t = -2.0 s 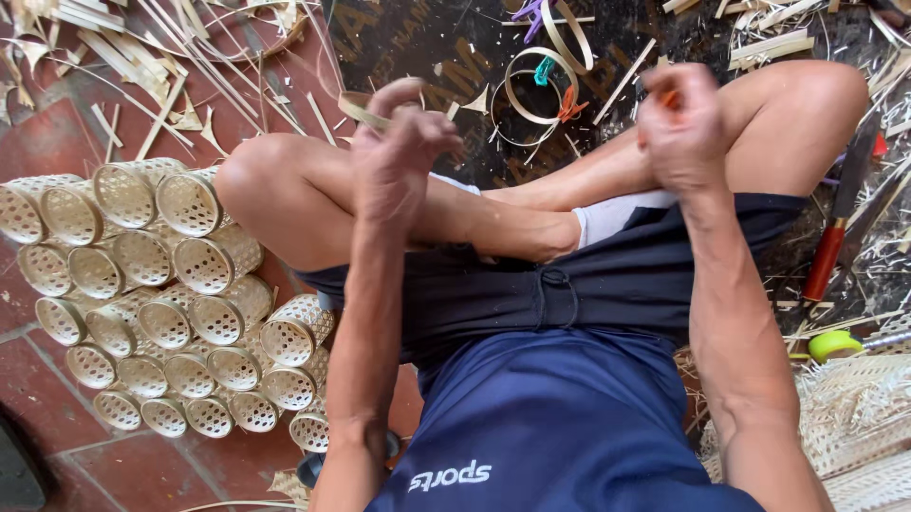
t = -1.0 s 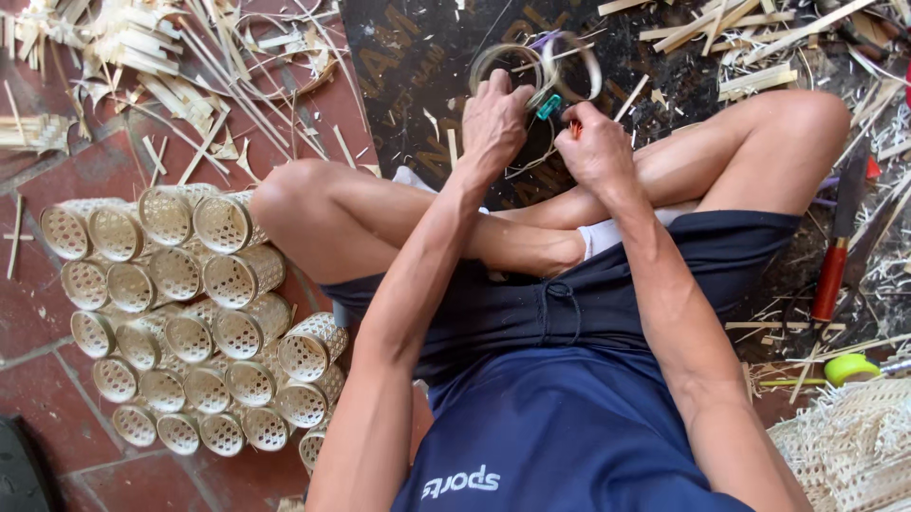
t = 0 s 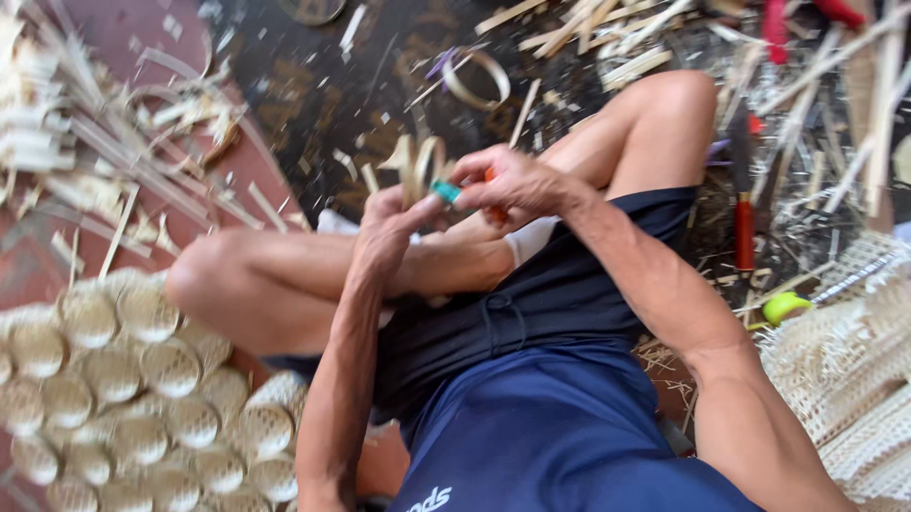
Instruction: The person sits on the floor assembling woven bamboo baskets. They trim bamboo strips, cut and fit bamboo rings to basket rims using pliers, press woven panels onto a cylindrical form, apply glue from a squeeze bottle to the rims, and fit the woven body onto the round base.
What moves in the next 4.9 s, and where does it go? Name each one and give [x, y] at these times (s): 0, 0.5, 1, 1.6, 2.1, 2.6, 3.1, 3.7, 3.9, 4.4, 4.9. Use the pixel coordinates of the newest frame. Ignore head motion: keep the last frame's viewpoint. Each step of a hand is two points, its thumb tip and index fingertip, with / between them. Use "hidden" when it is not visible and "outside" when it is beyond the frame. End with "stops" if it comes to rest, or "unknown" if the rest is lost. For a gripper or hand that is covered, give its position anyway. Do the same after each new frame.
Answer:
woven bamboo basket body: hidden outside outside outside outside outside outside [439, 142] [445, 148] stops
teal clothespin: [446, 191] outside hidden hidden outside stops
orange clothespin: [490, 175] outside hidden hidden outside outside hidden hidden hidden hidden hidden
orange clothespin: [497, 213] hidden hidden hidden outside outside hidden hidden hidden hidden hidden
purple clothespin: [441, 63] [441, 63] [441, 63] [427, 125] [491, 182] [664, 1] hidden hidden hidden hidden hidden
bamboo ring: [407, 168] [360, 152] [348, 137] [361, 140] [425, 166] [343, 12] outside stops
bamboo ring: [430, 166] [385, 138] [371, 119] [387, 123] [443, 160] [352, 13] outside stops
bamboo ring: [477, 78] [477, 78] [477, 78] [450, 155] [475, 185] [359, 17] outside stops
left hand: [438, 202]/[444, 203] [404, 170]/[403, 162] [374, 146]/[375, 141] [422, 145]/[432, 142] [472, 190]/[475, 196] [393, 60]/[384, 74] outside [416, 146]/[409, 137] [419, 156]/[408, 144] [431, 128]/[430, 129] [437, 121]/[430, 119]
right hand: [463, 205]/[456, 198] outside [508, 41]/[523, 12] [456, 155]/[462, 147] [457, 147]/[462, 152] outside outside [462, 117]/[459, 113] [453, 133]/[458, 111] [455, 116]/[470, 113] [445, 123]/[446, 103]

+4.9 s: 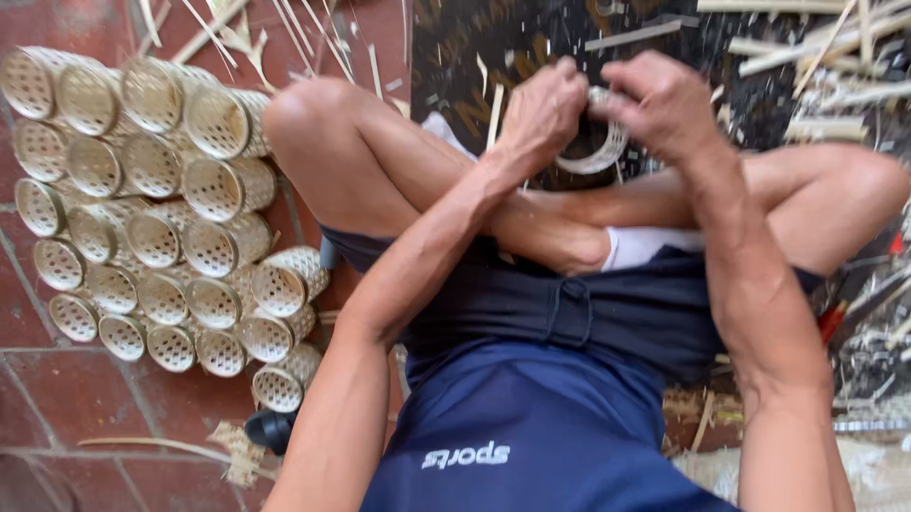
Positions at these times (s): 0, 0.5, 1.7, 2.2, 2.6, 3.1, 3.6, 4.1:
woven bamboo basket body: [591, 132] [590, 148] [600, 113] stops
long thin bamboo rim strip: hidden hidden hidden hidden hidden [710, 65] [725, 120] [735, 178]
gray plastic pipe: [329, 253] [329, 253] [329, 253] [329, 253] [329, 253] [329, 253] [321, 238] [311, 220]
left hand: [583, 99]/[577, 93] [562, 124]/[556, 127] [569, 92]/[563, 72] [571, 99]/[567, 86] [566, 64]/[568, 53] [572, 137]/[570, 147] [320, 195]/[312, 186] [331, 240]/[312, 226]
right hand: [595, 106]/[608, 86] [618, 111]/[621, 110] outside unknown

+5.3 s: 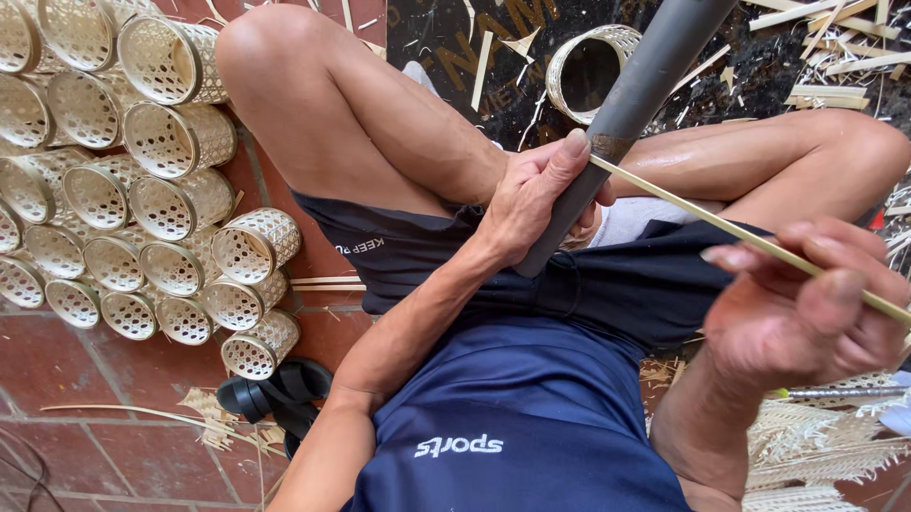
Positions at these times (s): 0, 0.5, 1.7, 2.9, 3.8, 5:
long thin bamboo rim strip: [754, 240] [696, 298] [642, 234] [630, 202] [530, 244] [614, 134]
gray plastic pipe: [626, 121] [613, 144] [629, 96] [666, 157] [565, 203] outside
left hand: [574, 139]/[599, 192] [548, 181]/[595, 215] [561, 173]/[569, 115] [610, 222]/[629, 166] [529, 224]/[543, 211] [558, 129]/[581, 126]
right hand: [837, 280]/[804, 252] [827, 376]/[788, 354] [740, 302]/[731, 299] [659, 226]/[683, 203] [569, 241]/[562, 171] [637, 175]/[635, 159]

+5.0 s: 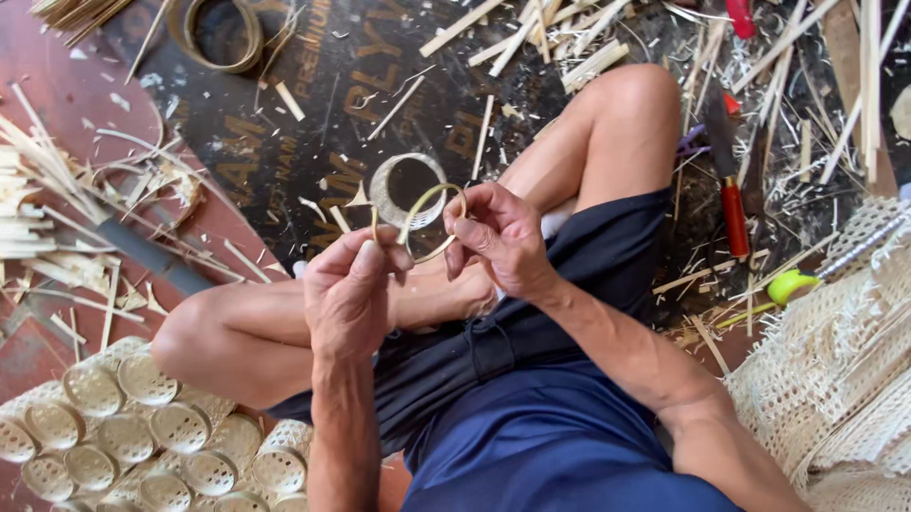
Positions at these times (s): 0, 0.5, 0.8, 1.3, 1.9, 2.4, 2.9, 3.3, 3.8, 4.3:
long thin bamboo rim strip: [420, 216] [501, 128] [465, 122] [492, 161] [501, 183] [500, 190] [498, 189] [497, 201] [465, 339] [433, 215]
dark metal pliers: hidden hidden outside [552, 204] [540, 227] [531, 231] [531, 237] [528, 240] [556, 281] [516, 246]
left hand: [370, 248]/[387, 233] [459, 182]/[467, 166] [429, 167]/[442, 147] [470, 195]/[476, 179] [479, 238]/[474, 227] [474, 241]/[466, 230] [477, 246]/[464, 238] [473, 257]/[459, 243] [448, 279]/[459, 280] [421, 249]/[412, 233]
right hand: [467, 225]/[459, 214] outside outside [581, 251]/[561, 220] [568, 269]/[549, 261] [570, 275]/[559, 272] [556, 278]/[546, 270] [576, 278]/[575, 270] [606, 262]/[590, 259] [541, 281]/[514, 255]

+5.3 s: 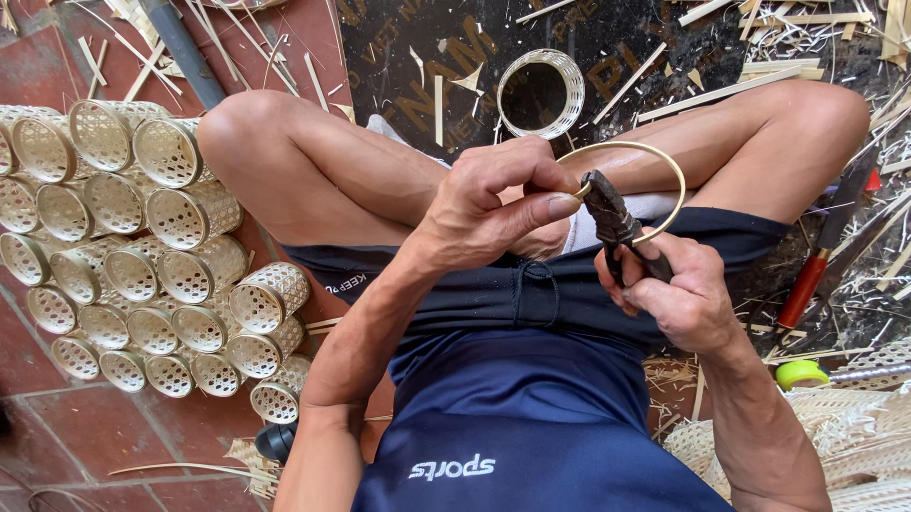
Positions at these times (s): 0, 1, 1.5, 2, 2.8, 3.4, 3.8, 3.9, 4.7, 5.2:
woven bamboo basket body: [541, 94] [541, 94] [541, 94] [547, 112] [546, 57] [551, 44] [552, 47] [553, 50] [550, 54] [546, 58]
long thin bamboo rim strip: [629, 182] [527, 76] [561, 138] [643, 192] [562, 119] [548, 75] [549, 75] [550, 77] [546, 84] [544, 86]
left hand: [571, 206]/[563, 192] [464, 115]/[467, 101] [517, 206]/[523, 190] [544, 65]/[543, 64] [513, 163]/[533, 127] [513, 141]/[532, 110] [521, 134]/[536, 104] [521, 140]/[536, 107] [522, 146]/[544, 117] [533, 127]/[533, 125]

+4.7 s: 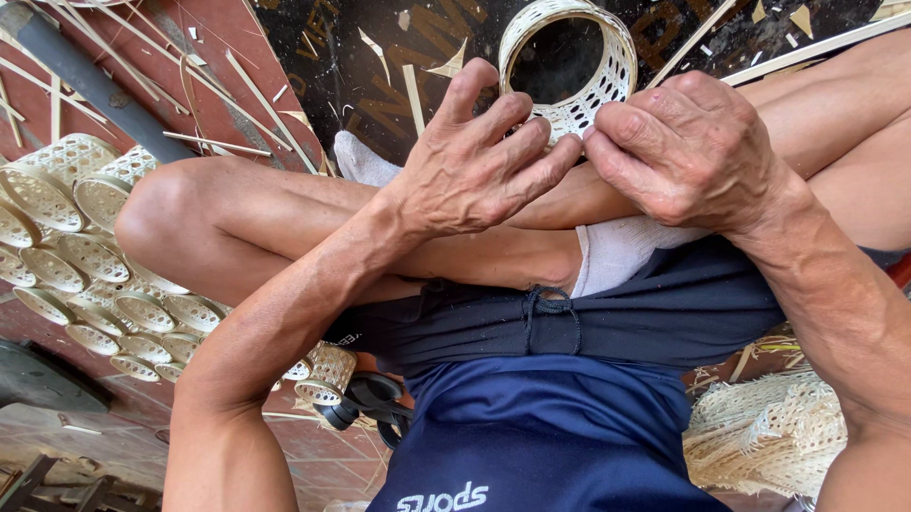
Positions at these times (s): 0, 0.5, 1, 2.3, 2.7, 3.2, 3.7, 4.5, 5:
woven bamboo basket body: [568, 68] [562, 66] [557, 56] [557, 34] [560, 25] [555, 15] [556, 16] [566, 21] [554, 51]
long thin bamboo rim strip: [565, 78] [562, 76] [563, 73] [581, 52] [590, 65] [582, 61] [578, 65] [579, 68] [562, 49]
left hand: [534, 171]/[564, 133] [549, 135]/[549, 131] [543, 148]/[542, 139] [540, 148]/[541, 128] [532, 160]/[540, 125] [525, 153]/[538, 120] [526, 149]/[525, 127] [516, 160]/[534, 134] [520, 88]/[489, 3]
right hand: [609, 152]/[598, 133] [602, 147]/[593, 131] [604, 147]/[589, 129] [613, 108]/[612, 106] [626, 130]/[622, 129] [618, 137]/[609, 121] [613, 119]/[601, 108] [622, 124]/[611, 111] [578, 125]/[574, 100]

